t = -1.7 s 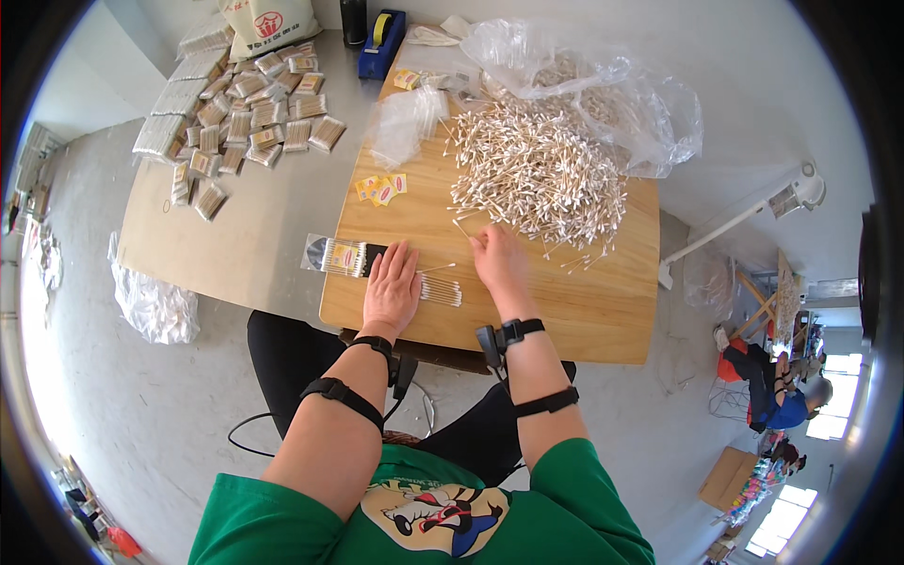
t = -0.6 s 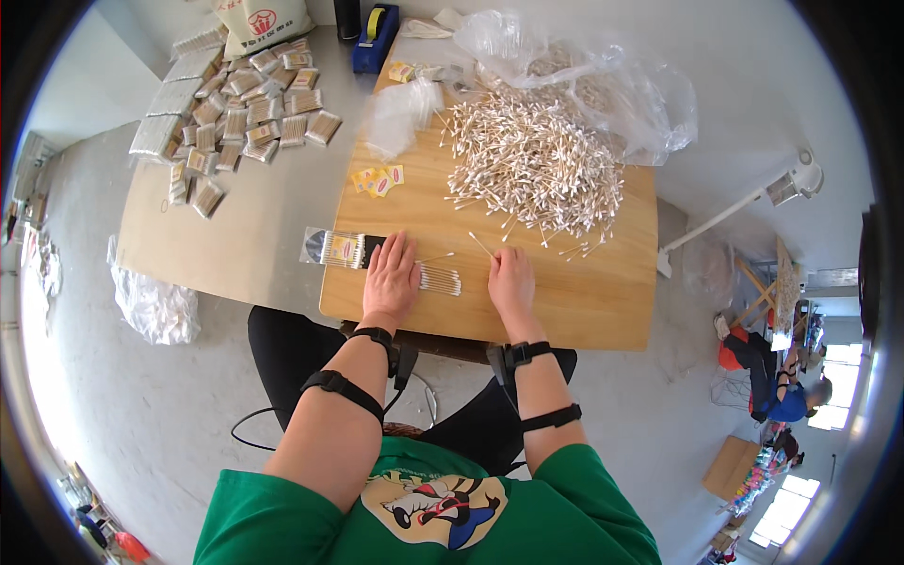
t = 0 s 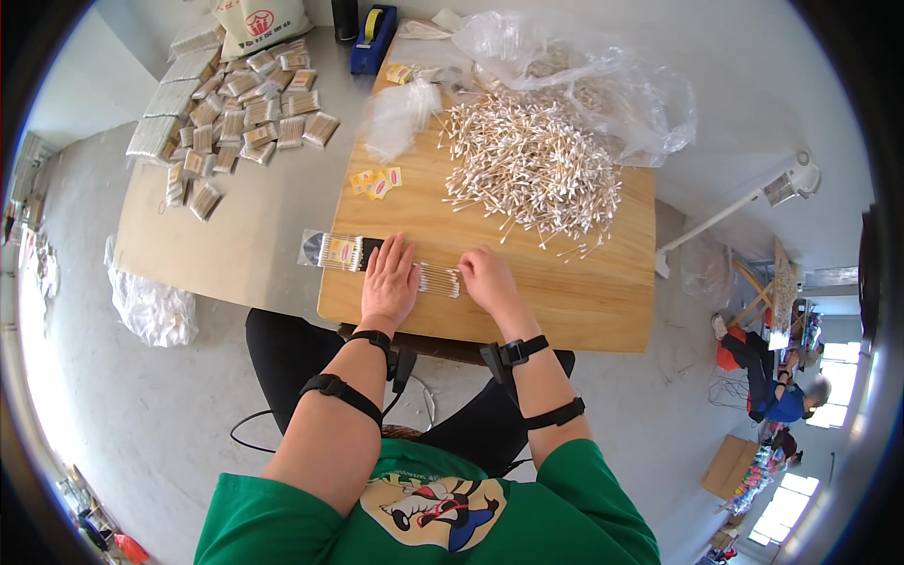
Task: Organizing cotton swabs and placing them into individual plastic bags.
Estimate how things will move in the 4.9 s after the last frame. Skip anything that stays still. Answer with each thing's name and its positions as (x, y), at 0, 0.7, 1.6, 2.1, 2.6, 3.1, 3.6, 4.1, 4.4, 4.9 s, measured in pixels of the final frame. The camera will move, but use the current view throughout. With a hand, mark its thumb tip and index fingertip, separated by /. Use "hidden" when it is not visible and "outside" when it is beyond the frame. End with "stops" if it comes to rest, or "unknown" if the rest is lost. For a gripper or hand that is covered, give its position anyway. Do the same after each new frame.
single cotton swab: hidden (491, 252) (450, 246) (445, 264) hidden hidden hidden hidden hidden hidden
right hand: (463, 263)/(468, 263) (489, 253)/(495, 256) (457, 249)/(460, 248) (479, 245)/(476, 245) (482, 254)/(469, 245) (461, 249)/(451, 239) (485, 265)/(470, 267) (461, 284)/(457, 292) (462, 282)/(458, 288) (461, 278)/(457, 280)

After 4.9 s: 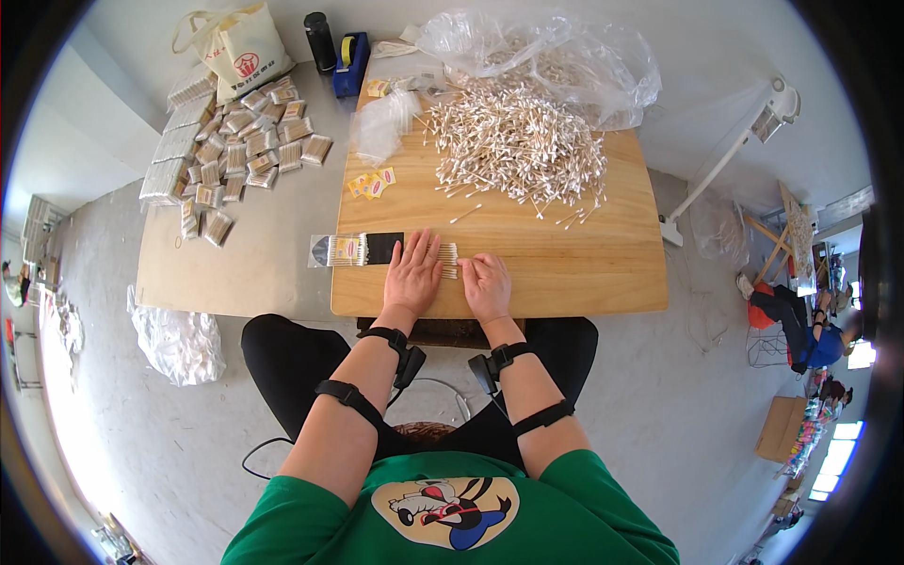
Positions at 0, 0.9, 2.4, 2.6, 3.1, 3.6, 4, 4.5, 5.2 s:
bunch of aligned cotton swabs: (444, 260) (443, 260) (434, 256) (416, 256) (385, 249) (376, 249) (373, 247) (362, 247) (351, 250)
right hand: (465, 262)/(463, 264) (463, 258)/(462, 259) (442, 273)/(451, 240) (428, 272)/(434, 238) (399, 267)/(401, 232) (386, 267)/(391, 235) (398, 243)/(402, 223) (393, 231)/(391, 218) (389, 248)/(392, 220)

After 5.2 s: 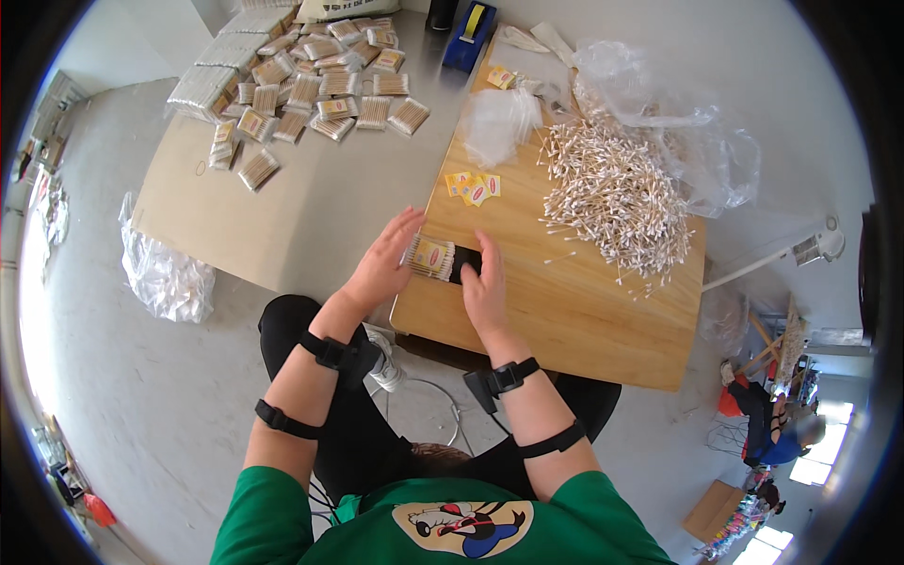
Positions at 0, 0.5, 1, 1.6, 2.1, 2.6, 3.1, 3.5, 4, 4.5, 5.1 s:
small clear plastic bag with yellow label: (429, 257) (428, 255) (416, 252) (408, 253) (370, 248) (438, 320) (500, 387) (533, 405) (497, 377) (533, 429) (530, 447)
bunch of aligned cotton swabs: (432, 258) (431, 256) (417, 252) (409, 253) (370, 248) (438, 319) (498, 384) (530, 401) (495, 376) (529, 424) (527, 443)
left hand: (402, 252)/(418, 214) (411, 250)/(421, 217) (400, 253)/(421, 219) (390, 247)/(396, 235) (354, 246)/(357, 239) (420, 319)/(425, 307) (488, 381)/(502, 359) (527, 407)/(541, 385) (502, 405)/(508, 388) (544, 440)/(561, 420) (534, 467)/(551, 447)
right hand: (466, 263)/(477, 233) (420, 282)/(457, 238) (403, 280)/(436, 235) (402, 283)/(436, 239) (363, 278)/(390, 233) (431, 357)/(455, 310) (497, 409)/(519, 374) (539, 418)/(550, 406) (451, 469)/(433, 462) (544, 424)/(557, 430) (554, 441)/(565, 440)

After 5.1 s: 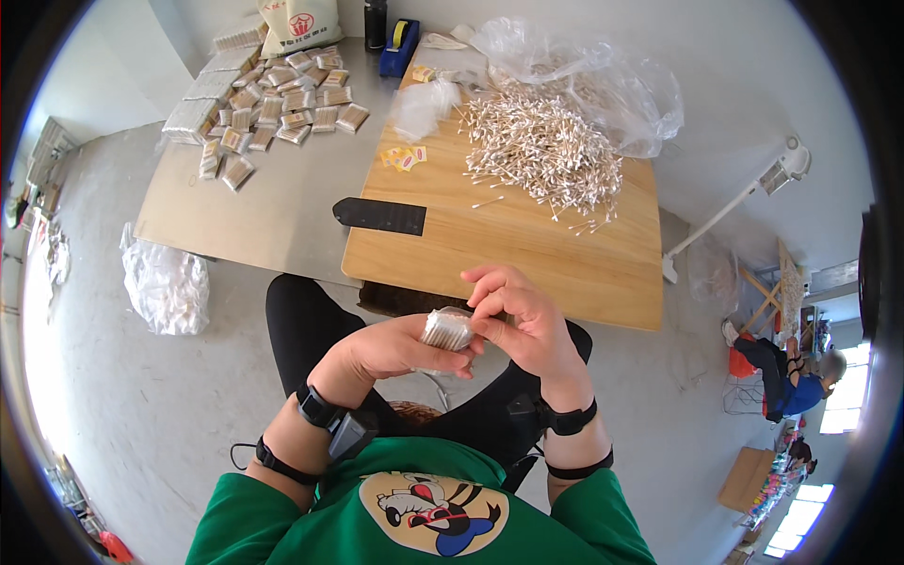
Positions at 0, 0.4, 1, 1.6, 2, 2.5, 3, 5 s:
small clear plastic bag with yellow label: (448, 331) (446, 328) (451, 303) (450, 277) (440, 270) (442, 270) (434, 313) (442, 320)
bunch of aligned cotton swabs: (448, 332) (446, 331) (451, 306) (449, 282) (445, 292) (439, 305) (434, 317) (440, 324)
left hand: (464, 362)/(481, 345) (462, 361)/(480, 343) (463, 334)/(478, 308) (451, 263)/(455, 259) (437, 259)/(444, 255) (439, 260)/(439, 261) (430, 293)/(427, 295) (439, 299)/(438, 300)
right hand: (472, 324)/(483, 323) (464, 324)/(475, 320) (465, 282)/(477, 283) (456, 263)/(455, 266) (446, 261)/(453, 264) (448, 258)/(453, 262) (454, 298)/(451, 300) (452, 314)/(459, 309)

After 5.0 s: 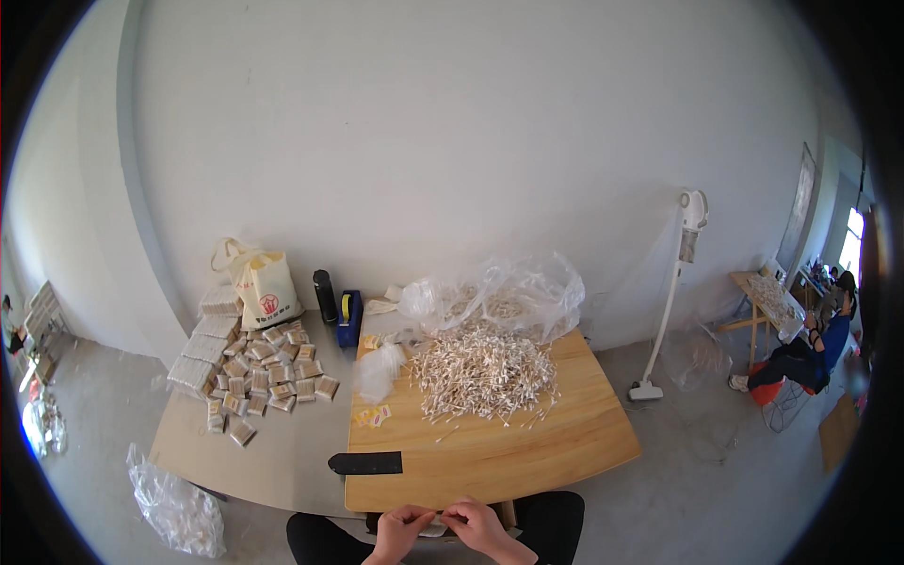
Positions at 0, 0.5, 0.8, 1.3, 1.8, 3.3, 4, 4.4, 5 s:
small clear plastic bag with yellow label: (435, 527) (441, 527) (443, 526) (441, 518) (440, 508) (425, 497) (431, 500) (436, 499) (454, 512)
bunch of aligned cotton swabs: (435, 530) (441, 530) (443, 528) (441, 520) (440, 509) (425, 501) (432, 501) (436, 501) (454, 514)
left hand: (429, 513)/(429, 514) (436, 518)/(433, 515) (437, 517)/(434, 514) (435, 511)/(428, 510) (431, 504)/(425, 502) (415, 484)/(425, 483) (424, 483)/(429, 484) (427, 483)/(433, 483) (467, 536)/(475, 508)
right hand: (441, 520)/(446, 516) (446, 518)/(448, 515) (446, 519)/(449, 516) (447, 513)/(449, 509) (451, 504)/(460, 500) (425, 484)/(429, 484) (430, 483)/(432, 487) (437, 475)/(440, 479) (433, 488)/(446, 487)

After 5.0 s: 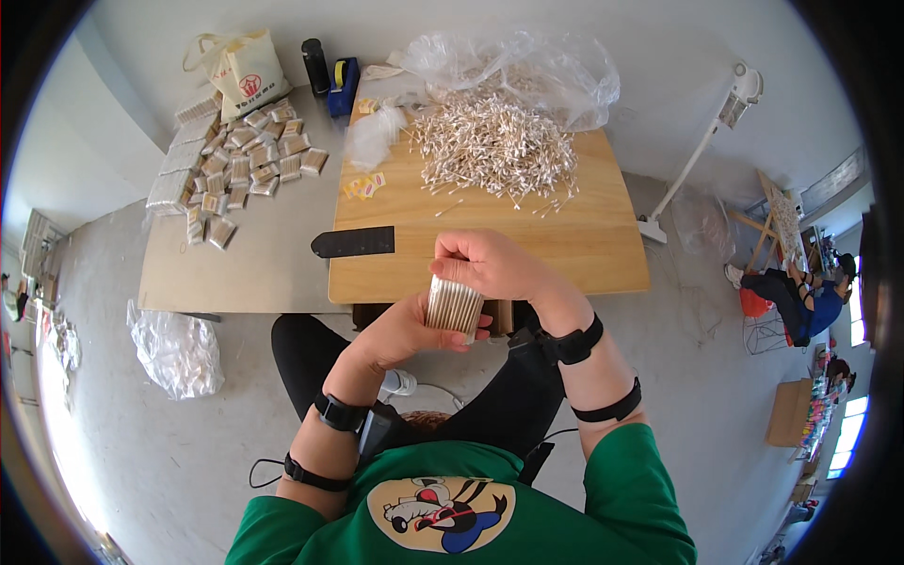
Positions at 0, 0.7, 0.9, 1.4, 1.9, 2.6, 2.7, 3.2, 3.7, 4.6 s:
small clear plastic bag with yellow label: (453, 304) (451, 314) (442, 331) (431, 324) (428, 314) (442, 334) (443, 338) (431, 326) (414, 290) (435, 342)
bunch of aligned cotton swabs: (453, 307) (451, 315) (443, 333) (431, 328) (427, 319) (442, 335) (443, 340) (431, 330) (432, 335) (435, 345)
left hand: (467, 340)/(478, 302) (462, 349)/(476, 311) (450, 316)/(459, 308) (428, 304)/(429, 302) (416, 299)/(419, 298) (431, 337)/(426, 330) (428, 340)/(421, 335) (427, 319)/(421, 312) (408, 270)/(416, 272) (427, 328)/(426, 324)
right hand: (431, 267)/(446, 268) (429, 279)/(442, 281) (426, 294)/(435, 295) (439, 303)/(444, 301) (448, 307)/(458, 305) (453, 331)/(460, 328) (456, 331)/(464, 329) (437, 321)/(441, 318) (414, 273)/(424, 277) (439, 319)/(441, 318)

